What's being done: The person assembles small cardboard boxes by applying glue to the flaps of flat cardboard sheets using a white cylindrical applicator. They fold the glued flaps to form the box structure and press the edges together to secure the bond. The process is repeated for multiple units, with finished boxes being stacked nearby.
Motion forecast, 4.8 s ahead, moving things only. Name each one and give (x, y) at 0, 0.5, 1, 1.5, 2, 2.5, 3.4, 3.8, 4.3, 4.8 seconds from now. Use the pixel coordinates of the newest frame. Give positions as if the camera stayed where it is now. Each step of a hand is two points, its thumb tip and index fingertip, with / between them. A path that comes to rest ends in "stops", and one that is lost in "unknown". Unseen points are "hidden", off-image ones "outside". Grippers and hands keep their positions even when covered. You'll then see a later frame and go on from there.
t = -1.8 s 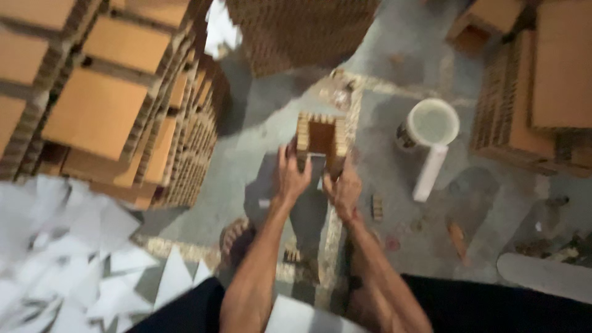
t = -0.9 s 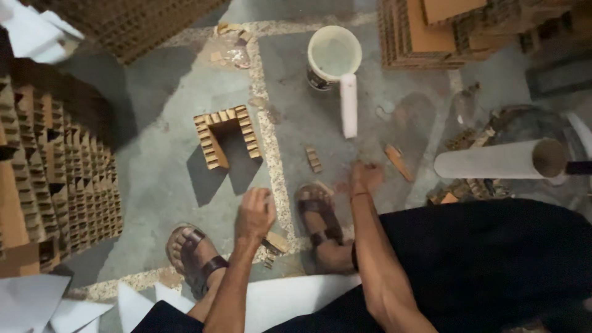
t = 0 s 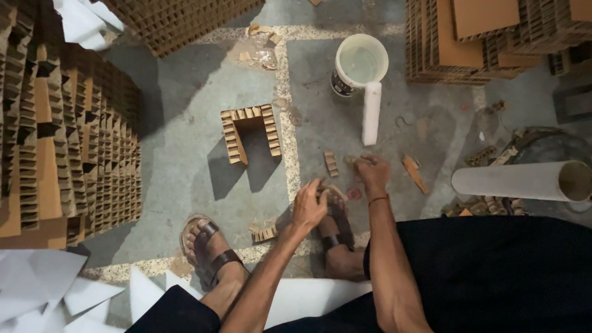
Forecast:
U-shaped folded honeycomb cardboard box: (250, 132) (250, 132) (250, 132) (250, 132) (250, 132) (250, 132) (244, 139) (242, 133) (238, 133) (239, 139)
thin rubber band: (352, 160) (351, 159) (354, 156) (361, 146) (328, 131) (231, 148) (244, 153) (243, 152) (242, 151) (246, 161)
left hand: (325, 191)/(323, 179) (329, 189)/(326, 179) (345, 160)/(349, 155) (343, 160)/(347, 138) (326, 132)/(324, 127) (172, 146)/(169, 110) (221, 172)/(213, 149) (215, 159)/(210, 154) (227, 162)/(220, 165) (240, 193)/(233, 182)
right hand: (358, 161)/(360, 157) (358, 161)/(355, 157) (363, 152)/(361, 156) (365, 145)/(364, 147) (345, 126)/(341, 116) (271, 140)/(257, 106) (261, 144)/(255, 111) (263, 137)/(258, 114) (253, 136)/(247, 116) (257, 141)/(257, 115)

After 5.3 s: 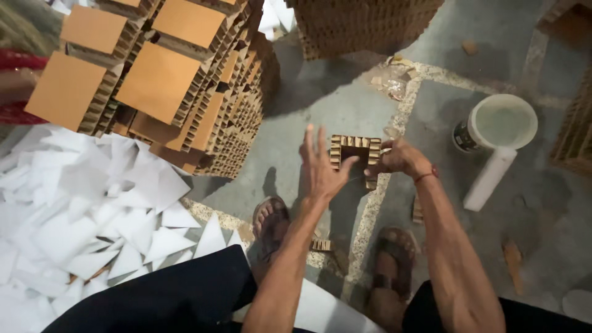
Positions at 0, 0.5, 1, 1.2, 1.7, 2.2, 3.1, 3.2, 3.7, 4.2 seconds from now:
U-shaped folded honeycomb cardboard box: (355, 157) (356, 155) (357, 161) (359, 159) (345, 164) (345, 165) (342, 168) (342, 164) (344, 164) (346, 161)
left hand: (353, 159)/(317, 127) (367, 157)/(328, 116) (366, 159)/(329, 121) (368, 160)/(329, 121) (339, 181)/(311, 149) (335, 184)/(319, 166) (332, 165)/(330, 160) (331, 166)/(330, 162) (335, 163)/(333, 159) (324, 156)/(309, 141)
right hand: (367, 170)/(378, 143) (366, 168)/(368, 148) (376, 185)/(379, 176) (379, 181)/(387, 173) (346, 201)/(373, 163) (347, 193)/(363, 168) (355, 151)/(373, 142) (355, 149)/(374, 140) (360, 149)/(377, 139) (358, 149)/(383, 135)

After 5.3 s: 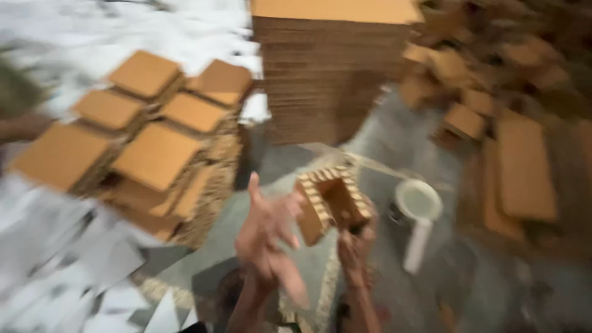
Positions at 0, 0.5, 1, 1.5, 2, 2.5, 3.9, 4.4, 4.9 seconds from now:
U-shaped folded honeycomb cardboard box: (332, 203) (344, 220) hidden hidden hidden hidden hidden hidden hidden
three-panel scored cardboard sheet: (193, 112) (193, 112) (193, 112) (193, 112) (193, 112) (181, 96) (315, 223) (319, 221) (323, 225)
white foam glue applicator: (417, 245) (417, 245) (417, 245) (417, 245) (417, 245) (417, 245) (429, 228) (427, 179) (455, 200)
left hand: (283, 257)/(291, 205) (303, 201)/(303, 193) (333, 208)/(327, 195) (332, 220)/(325, 206) (195, 155)/(151, 148) (172, 150)/(112, 151) (276, 233)/(272, 229) (281, 229)/(276, 228) (284, 230)/(271, 240)
right hand: (344, 213)/(360, 199) (374, 231)/(364, 237) (544, 53)/(550, 46) (463, 173)/(465, 175) (267, 175)/(269, 164) (182, 148)/(186, 150) (442, 232)/(428, 228) (415, 191)/(424, 189) (455, 201)/(451, 205)

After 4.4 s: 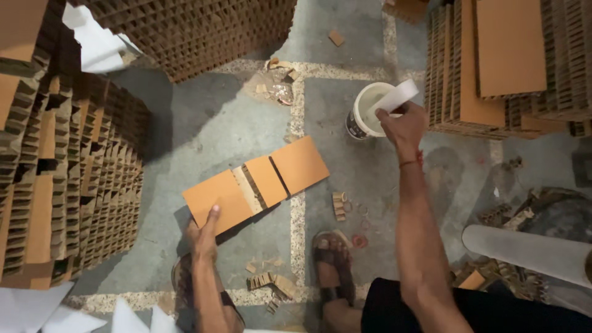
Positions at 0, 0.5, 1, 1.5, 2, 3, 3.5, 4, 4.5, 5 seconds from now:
three-panel scored cardboard sheet: (262, 182) (272, 178) (266, 167) (268, 179) (263, 174) (263, 184) (259, 190) (254, 183) (253, 182) (246, 182)
white foam glue applicator: (392, 99) (434, 120) (320, 169) (274, 167) (277, 192) (282, 172) (280, 174) (274, 198) (273, 204) (303, 193)
left hand: (215, 208)/(212, 204) (225, 201)/(217, 210) (223, 197)/(228, 194) (230, 200)/(224, 203) (222, 196)/(215, 198) (221, 199)/(221, 199) (216, 207)/(223, 203) (212, 204)/(218, 198) (211, 201)/(215, 200) (201, 203)/(195, 203)
right hand: (378, 110)/(390, 103) (432, 115)/(427, 120) (310, 179)/(315, 161) (260, 171)/(265, 157) (271, 204)/(273, 172) (274, 185)/(278, 179) (270, 187)/(273, 186) (260, 204)/(268, 192) (261, 215)/(268, 196) (287, 204)/(293, 193)

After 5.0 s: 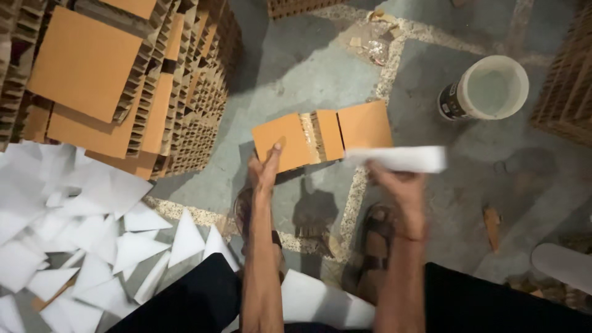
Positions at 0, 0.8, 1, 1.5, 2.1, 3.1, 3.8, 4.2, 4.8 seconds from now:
white foam glue applicator: (395, 158) (527, 95) (568, 87) (486, 132) (372, 103) (376, 130) (383, 140) (385, 146) (403, 145)
left hand: (279, 146)/(271, 145) (328, 170)/(316, 121) (328, 168)/(318, 119) (335, 169)/(321, 111) (333, 172)/(319, 108) (335, 163)/(311, 107) (331, 161)/(302, 105) (329, 157)/(298, 100) (328, 157)/(292, 104)
right hand: (370, 166)/(378, 156) (498, 106)/(527, 96) (537, 93)/(545, 95) (474, 139)/(470, 138) (356, 105)/(364, 101) (358, 138)/(364, 133) (366, 152)/(376, 144) (369, 156)/(377, 147) (381, 151)/(387, 148)

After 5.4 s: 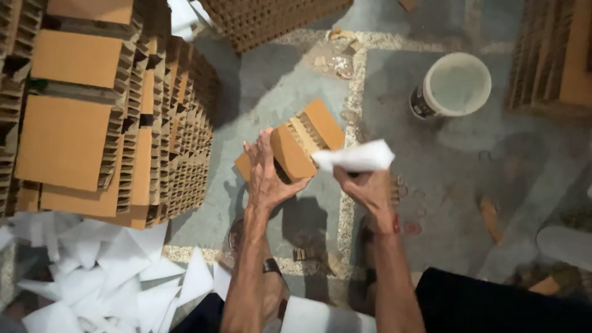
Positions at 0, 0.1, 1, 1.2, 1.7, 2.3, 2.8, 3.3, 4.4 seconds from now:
three-panel scored cardboard sheet: (292, 153) (293, 150) (309, 151) (320, 148) (328, 149) (326, 145) (326, 146) (327, 145) (327, 140)
white foam glue applicator: (354, 157) (360, 165) (516, 68) (484, 75) (525, 62) (384, 141) (358, 117) (362, 109) (301, 172)
left hand: (311, 173)/(262, 131) (310, 176)/(262, 132) (318, 177)/(298, 123) (329, 167)/(291, 124) (274, 169)/(259, 167) (280, 169)/(264, 166) (281, 169)/(264, 166) stops
right hand: (336, 168)/(344, 158) (342, 175)/(347, 163) (483, 79)/(510, 66) (462, 90)/(487, 71) (497, 79)/(510, 76) (368, 150)/(375, 144) (346, 118)/(353, 117) (352, 121)/(359, 114) (295, 176)/(297, 171)

